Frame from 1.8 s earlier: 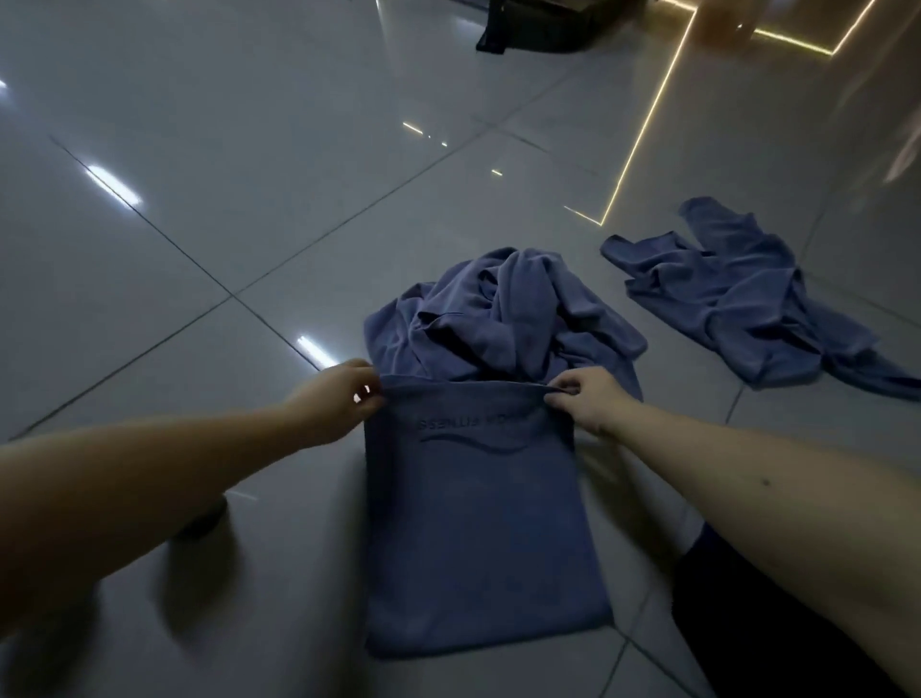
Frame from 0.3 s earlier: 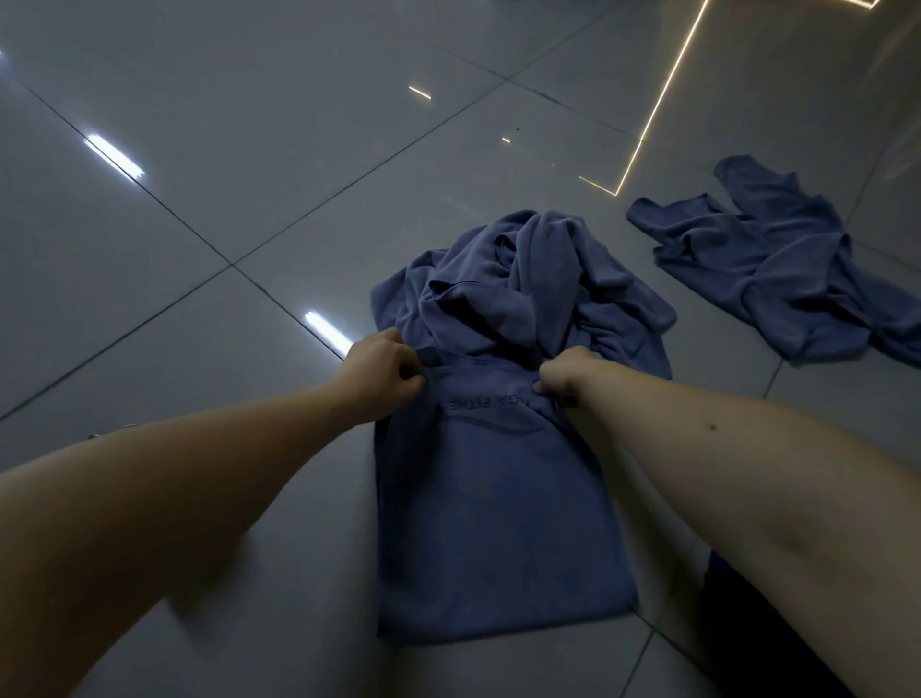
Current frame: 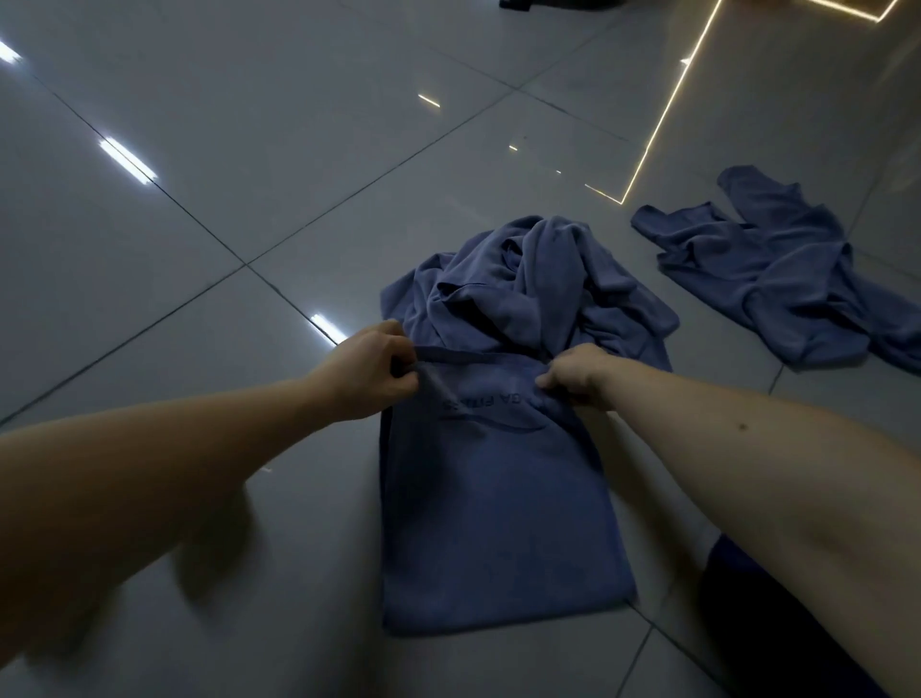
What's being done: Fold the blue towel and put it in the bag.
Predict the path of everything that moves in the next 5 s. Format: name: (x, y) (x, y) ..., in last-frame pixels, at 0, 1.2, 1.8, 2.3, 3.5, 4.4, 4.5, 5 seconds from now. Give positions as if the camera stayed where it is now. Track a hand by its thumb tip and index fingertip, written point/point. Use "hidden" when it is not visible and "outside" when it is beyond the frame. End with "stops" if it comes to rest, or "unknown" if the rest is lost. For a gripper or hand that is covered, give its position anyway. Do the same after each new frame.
blue towel with printed logo: (499, 496) (561, 513) (554, 474) (560, 442) (505, 511) (503, 588) (503, 588) (506, 580)
left hand: (414, 376)/(401, 383) (410, 382)/(396, 393) (375, 378)/(360, 376) (385, 350)/(380, 321) (349, 594)/(378, 578) (435, 673)/(427, 653) (424, 552)/(414, 547) (417, 503)/(430, 445)
right hand: (541, 390)/(551, 388) (778, 436)/(783, 422) (802, 411)/(804, 422) (817, 389)/(826, 384) (657, 595)/(665, 590) (579, 615)/(589, 616) (583, 519)/(587, 526) (593, 440)/(603, 451)

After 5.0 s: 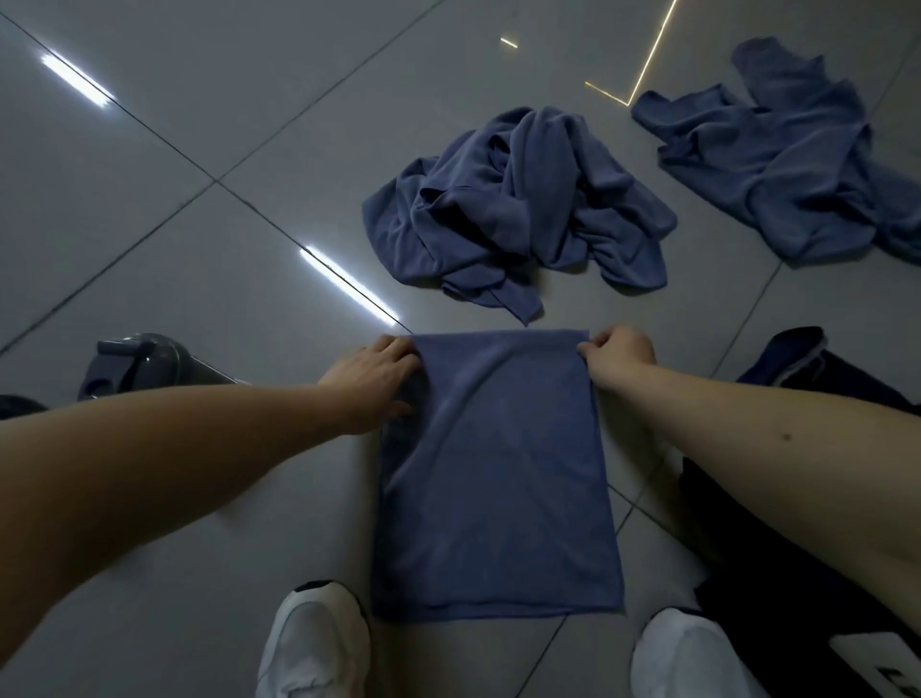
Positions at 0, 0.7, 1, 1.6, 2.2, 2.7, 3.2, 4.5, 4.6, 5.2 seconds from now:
blue towel with printed logo: (498, 472) (492, 468) (492, 466) (490, 466) (487, 464) (485, 463) (484, 466) (500, 438) stops
left hand: (411, 409)/(421, 356) (431, 461)/(446, 406) (445, 486)/(454, 400) (437, 494)/(447, 397) (446, 600)/(442, 569) (441, 597)/(445, 572) (395, 623)/(408, 606) (408, 365)/(422, 354) (406, 365)/(415, 354) (436, 415)/(427, 395)
right hand: (583, 344)/(591, 355) (585, 412)/(596, 423) (591, 429)/(593, 439) (589, 452)/(592, 468) (599, 607)/(599, 576) (596, 594)/(593, 579) (633, 636)/(617, 611) (605, 389)/(602, 395) (602, 390)/(604, 394) (580, 451)/(599, 451)

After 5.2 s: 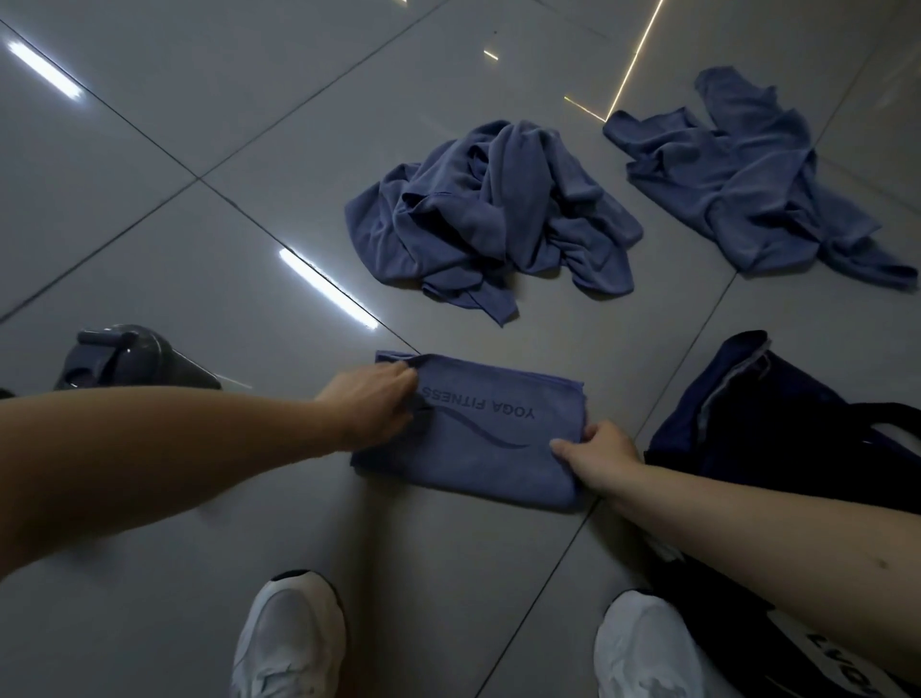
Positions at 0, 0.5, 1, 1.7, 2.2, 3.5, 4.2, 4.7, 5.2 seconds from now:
blue towel with printed logo: (478, 430) (474, 432) (473, 429) (468, 411) (412, 417) (408, 410) (399, 425) (473, 384) (828, 445)
left hand: (414, 409)/(406, 391) (366, 465)/(378, 445) (407, 425)/(426, 375) (484, 444)/(480, 446) (426, 377)/(422, 391) (371, 403)/(364, 404) (378, 386)/(361, 396) (468, 366)/(452, 347) (885, 393)/(843, 373)
right hand: (551, 445)/(568, 445) (552, 491)/(568, 484) (555, 491)/(563, 492) (525, 411)/(534, 404) (410, 390)/(420, 376) (445, 396)/(464, 390) (427, 415)/(438, 399) (495, 365)/(524, 343) (908, 361)/(891, 386)

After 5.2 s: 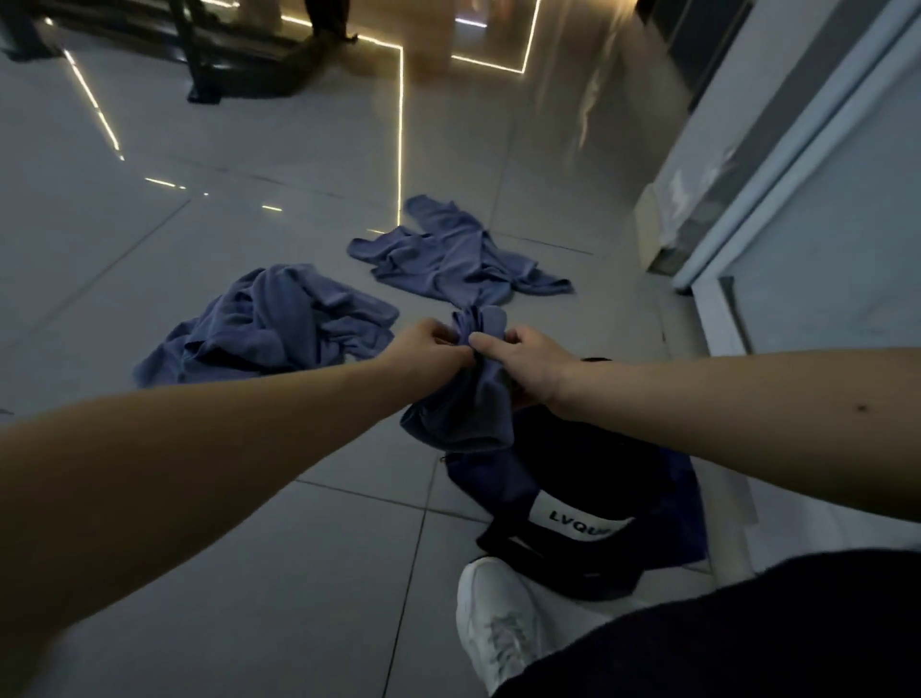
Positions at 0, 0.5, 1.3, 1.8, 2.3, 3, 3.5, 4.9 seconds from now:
blue towel with printed logo: (471, 391) (581, 425) (585, 471) (586, 464) (573, 443) (540, 412) (543, 436) (552, 426)
left hand: (472, 353)/(462, 351) (554, 420)/(549, 390) (511, 437)/(503, 431) (512, 416)/(508, 414) (522, 379)/(514, 389) (503, 393)/(496, 399) (492, 435)/(494, 408) (497, 428)/(501, 411)
right hand: (469, 333)/(486, 349) (551, 407)/(584, 389) (571, 474)/(579, 456) (568, 465)/(579, 449) (559, 422)/(569, 415) (524, 414)/(541, 421) (561, 454)/(574, 418) (509, 463)/(507, 423)

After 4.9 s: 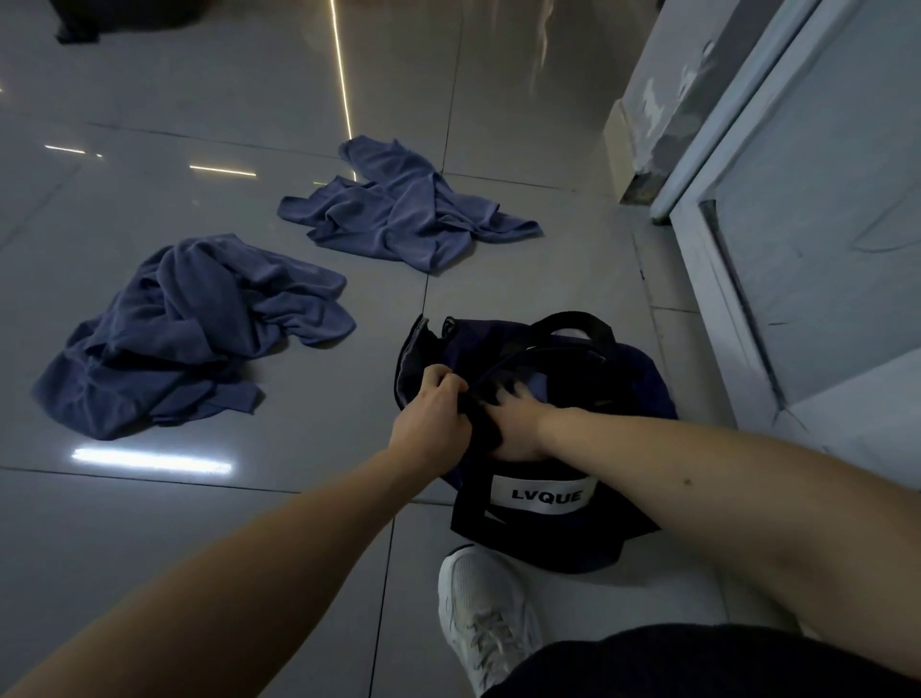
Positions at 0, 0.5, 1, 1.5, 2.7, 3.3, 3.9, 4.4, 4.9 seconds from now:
blue towel with printed logo: (521, 396) (511, 425) stops
blue towel: (137, 357) (137, 357) (137, 357) (121, 365) (91, 305) (40, 400) (147, 376) (50, 288) outside
navy duffel bag: (547, 439) (514, 507) stops
left hand: (458, 410)/(462, 388) (347, 388)/(358, 359) (163, 457)/(178, 435) (167, 432)/(171, 395) outside (71, 281)/(48, 276) outside outside unknown
right hand: (478, 442)/(474, 396) (424, 366)/(419, 352) (284, 391)/(285, 390) (241, 401)/(244, 393) outside (106, 353)/(104, 329) (272, 264)/(316, 279) (244, 106)/(274, 125) outside

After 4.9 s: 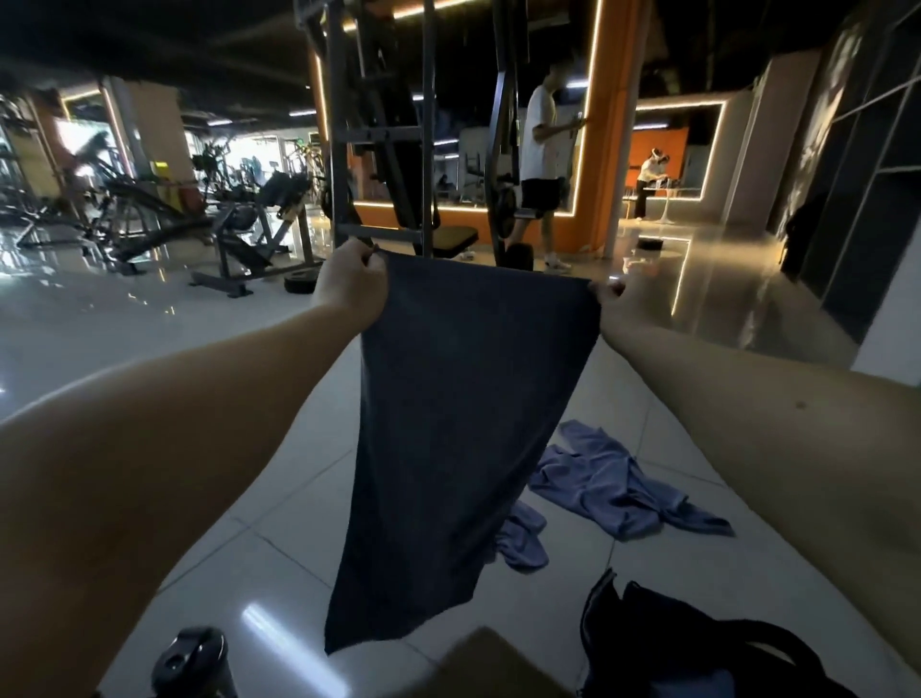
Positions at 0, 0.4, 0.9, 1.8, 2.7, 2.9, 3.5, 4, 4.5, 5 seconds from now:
blue towel: (449, 432) (468, 433) (457, 490) (449, 529) (451, 646) (450, 640) (451, 652) (453, 649) (453, 634) (452, 639)
left hand: (376, 253)/(380, 271) (377, 249)/(382, 274) (369, 332)/(367, 353) (376, 448)/(368, 466) (379, 597)/(374, 602) (376, 569)/(375, 574) (404, 585)/(395, 591) (405, 590)/(394, 591) (395, 572)/(389, 567) (390, 579)/(381, 581)
right hand: (594, 280)/(599, 295) (603, 258)/(597, 263) (551, 316)/(553, 319) (537, 441)/(537, 455) (519, 590)/(520, 596) (510, 561)/(510, 563) (498, 581)/(497, 582) (495, 581)/(502, 581) (503, 560)/(508, 558) (492, 587)/(495, 584)

